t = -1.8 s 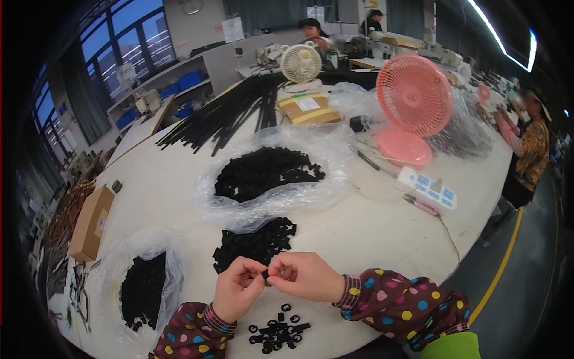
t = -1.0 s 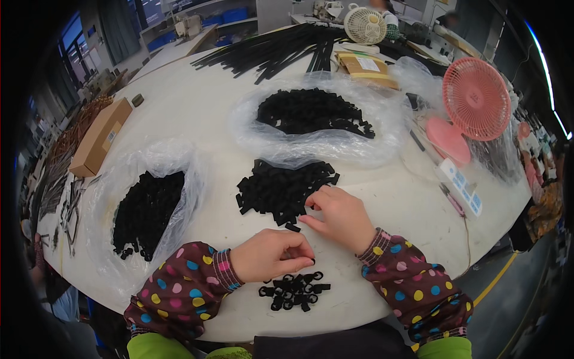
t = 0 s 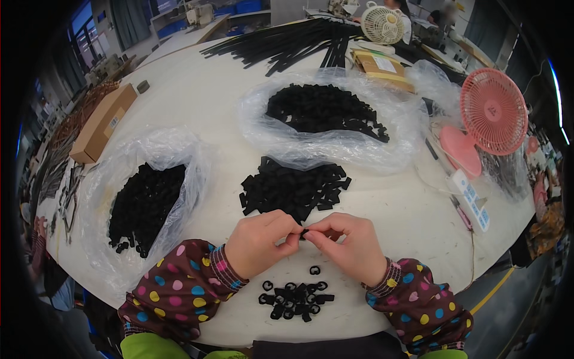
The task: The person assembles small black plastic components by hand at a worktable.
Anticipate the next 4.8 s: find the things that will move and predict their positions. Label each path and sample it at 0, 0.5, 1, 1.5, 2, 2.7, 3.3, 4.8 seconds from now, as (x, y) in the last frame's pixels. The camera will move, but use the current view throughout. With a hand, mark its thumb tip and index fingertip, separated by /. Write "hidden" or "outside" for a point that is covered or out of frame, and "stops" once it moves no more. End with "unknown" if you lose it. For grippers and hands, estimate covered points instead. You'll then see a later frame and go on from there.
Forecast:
small black plastic ring piece: (304, 233) (304, 236) (309, 238) (308, 232) (309, 233) (302, 230) hidden (305, 271)
small black plastic ring piece: hidden hidden hidden hidden hidden hidden (324, 204) (309, 235)
left hand: (291, 235)/(296, 228) (299, 238)/(298, 232) (302, 235)/(303, 236) (299, 236)/(296, 229) (300, 231)/(301, 227) (297, 232)/(291, 224) (310, 271)/(303, 263) (294, 240)/(291, 236)
right hand: (310, 235)/(312, 229) (309, 244)/(309, 242) (308, 247)/(311, 241) (316, 233)/(314, 222) (313, 235)/(314, 232) (307, 237)/(316, 230) (331, 211)/(332, 205) (310, 243)/(308, 234)

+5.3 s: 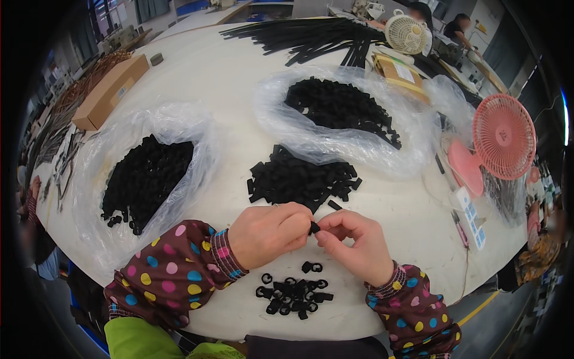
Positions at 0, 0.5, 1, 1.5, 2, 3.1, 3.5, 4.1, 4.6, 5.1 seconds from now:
small black plastic ring piece: (314, 227) (313, 233) (317, 245) (321, 223) (313, 236) hidden hidden hidden hidden (330, 342)
left hand: (302, 231)/(299, 224) (304, 235)/(303, 229) (314, 240)/(313, 238) (310, 235)/(312, 223) (304, 236)/(306, 229) (316, 235)/(314, 231) (313, 237)/(310, 232) (316, 242)/(314, 236) outside (279, 337)/(295, 331)
right hand: (319, 237)/(318, 230) (317, 239)/(319, 235) (322, 252)/(325, 245) (324, 230)/(333, 225) (320, 241)/(322, 233) (330, 224)/(326, 226) outside outside outside (336, 330)/(338, 325)

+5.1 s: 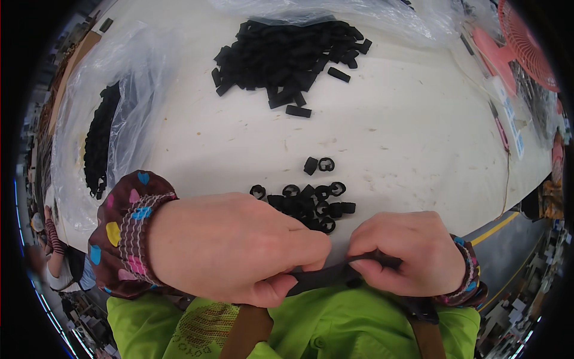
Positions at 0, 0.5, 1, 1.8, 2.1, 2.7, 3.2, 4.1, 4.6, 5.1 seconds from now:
small black plastic ring piece: (354, 282) hidden hidden hidden hidden (355, 270) (309, 102) (312, 108) (311, 103) (310, 111)
left hand: (282, 282)/(302, 272) (282, 286)/(304, 273) (286, 283)/(306, 269) (284, 285)/(307, 271) (282, 284)/(307, 269) (281, 270)/(303, 250) (302, 115)/(296, 102) (297, 117)/(295, 98) (291, 109)/(294, 89) (294, 107)/(303, 94)
right hand: (361, 261)/(364, 256) (365, 288)/(362, 283) (364, 283)/(369, 280) (381, 280)/(365, 277) (364, 287)/(363, 284) (368, 268)/(368, 256) (318, 118)/(317, 114) (318, 123)/(319, 116) (319, 112)/(312, 113) (315, 118)/(307, 121)

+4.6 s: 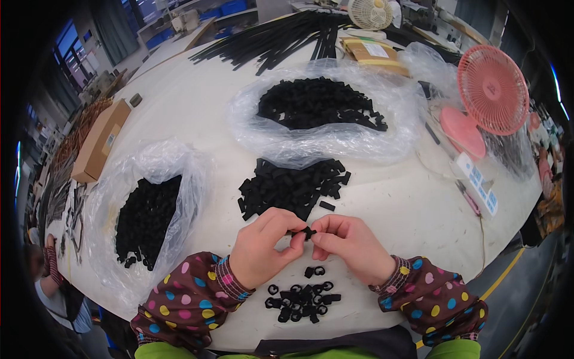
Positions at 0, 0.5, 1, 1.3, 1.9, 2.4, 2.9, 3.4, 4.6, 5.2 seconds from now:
small black plastic ring piece: (309, 232) (309, 237) (309, 248) (310, 262) (305, 245) (309, 236) (312, 232) (316, 239) hidden hidden
small black plastic ring piece: hidden hidden hidden hidden hidden hidden hidden hidden (307, 235) (311, 259)
left hand: (296, 235)/(298, 224) (298, 234)/(303, 228) (300, 246)/(303, 239) (301, 262)/(304, 260) (303, 243)/(313, 250) (305, 234)/(302, 226) (303, 232)/(299, 226) (308, 234)/(312, 245) (309, 297)/(315, 285) (300, 265)/(301, 255)
right hand: (314, 238)/(310, 237) (312, 241)/(307, 242) (316, 254)/(316, 250) (317, 265)/(315, 266) (316, 245)/(316, 235) (315, 235)/(315, 230) (321, 234)/(320, 233) (318, 237)/(318, 234) (316, 238)/(318, 229) (325, 270)/(325, 259)

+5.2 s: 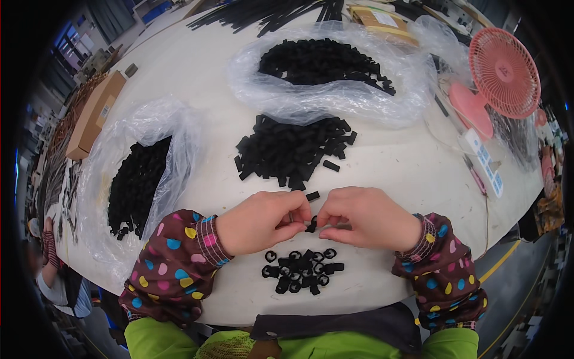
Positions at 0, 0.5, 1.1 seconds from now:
small black plastic ring piece: (312, 223) (308, 214) (305, 201)
left hand: (301, 230)/(301, 219) (299, 224)/(300, 208) (294, 198)/(295, 192)
right hand: (327, 236)/(328, 224) (315, 222)/(321, 213) (313, 212)/(318, 207)

